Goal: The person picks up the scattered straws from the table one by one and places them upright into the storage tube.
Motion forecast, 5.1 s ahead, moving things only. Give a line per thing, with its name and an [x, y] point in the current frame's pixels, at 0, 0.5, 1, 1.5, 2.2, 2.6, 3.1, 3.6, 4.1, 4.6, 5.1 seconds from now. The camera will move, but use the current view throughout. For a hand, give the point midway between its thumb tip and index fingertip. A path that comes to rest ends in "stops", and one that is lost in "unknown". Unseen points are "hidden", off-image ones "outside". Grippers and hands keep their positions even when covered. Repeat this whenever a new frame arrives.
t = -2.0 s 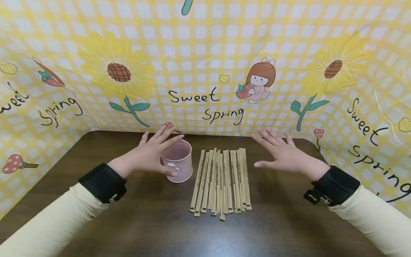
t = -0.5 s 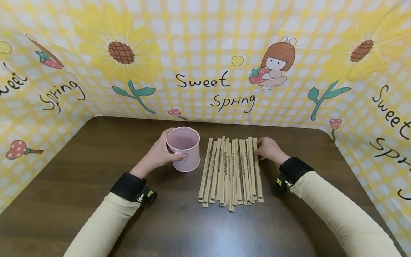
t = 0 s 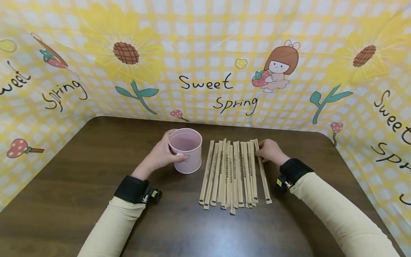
paper-wrapped straw: [263, 171] [269, 165] [264, 137] [235, 101] [199, 102] [197, 116] [196, 124] [195, 129] stops
right hand: [250, 150] [256, 142] [253, 112] [232, 80] [199, 84] [195, 98] [194, 109] [192, 118] [196, 119] [228, 121] [246, 145]

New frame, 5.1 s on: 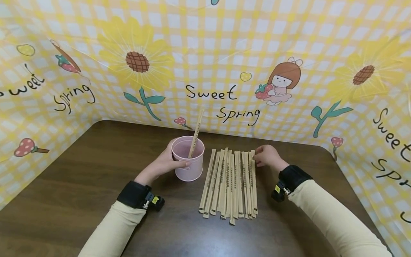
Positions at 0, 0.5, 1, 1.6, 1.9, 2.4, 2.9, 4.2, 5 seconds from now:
paper-wrapped straw: [254, 182] [256, 181] [255, 182] [259, 173] [260, 162] [259, 126] [252, 105] [211, 114] [205, 127]
right hand: [248, 154] [249, 161] [247, 161] [251, 150] [254, 139] [257, 108] [253, 81] [210, 95] [203, 115]

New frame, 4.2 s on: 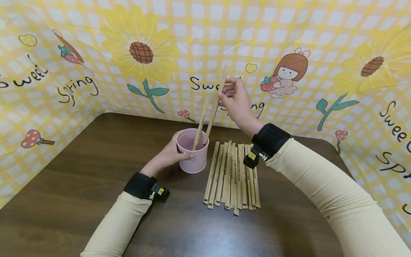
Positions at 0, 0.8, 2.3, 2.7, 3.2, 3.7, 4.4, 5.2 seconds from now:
paper-wrapped straw: [216, 107] [210, 121] [205, 127] stops
paper-wrapped straw: hidden hidden hidden [255, 176] [255, 176] [256, 175] [256, 175] [263, 156]
right hand: [215, 88] [208, 109] [209, 114] [240, 115] [248, 143] [246, 151] [246, 154] [252, 131]

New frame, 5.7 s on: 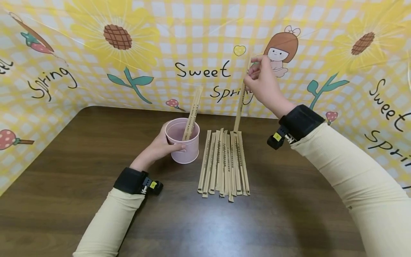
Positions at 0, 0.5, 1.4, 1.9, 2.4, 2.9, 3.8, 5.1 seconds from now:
paper-wrapped straw: [242, 96] [219, 72] [203, 92] [201, 104] [199, 111] [196, 115] stops
right hand: [242, 70] [221, 48] [201, 73] [202, 88] [198, 94] [193, 100] [195, 103] [235, 138]

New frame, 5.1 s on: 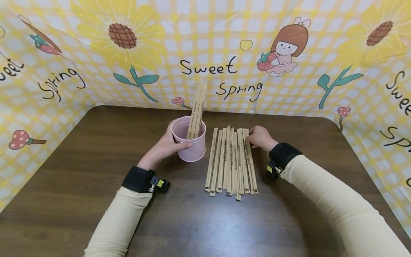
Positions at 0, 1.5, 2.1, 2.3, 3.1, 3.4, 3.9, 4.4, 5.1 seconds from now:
paper-wrapped straw: [251, 161] [254, 163] [256, 151] [256, 133] [220, 71] [215, 82] [216, 72] [213, 79] [209, 91]
right hand: [242, 136] [241, 138] [246, 122] [247, 103] [224, 45] [214, 57] [214, 49] [213, 55] [209, 68]

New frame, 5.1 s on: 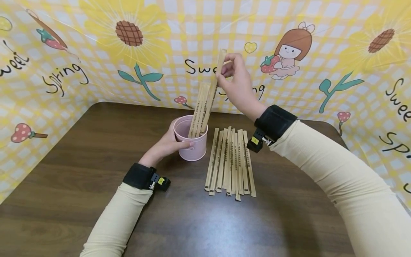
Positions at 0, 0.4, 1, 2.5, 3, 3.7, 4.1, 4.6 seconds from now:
paper-wrapped straw: [213, 91] [209, 102] [206, 109] [203, 114] stops
paper-wrapped straw: [249, 163] [249, 163] [249, 163] [249, 163] [251, 162] [252, 161] [253, 161] [256, 142]
right hand: [214, 69] [209, 84] [204, 97] [240, 131] [239, 139] [239, 138] [240, 137] [248, 115]

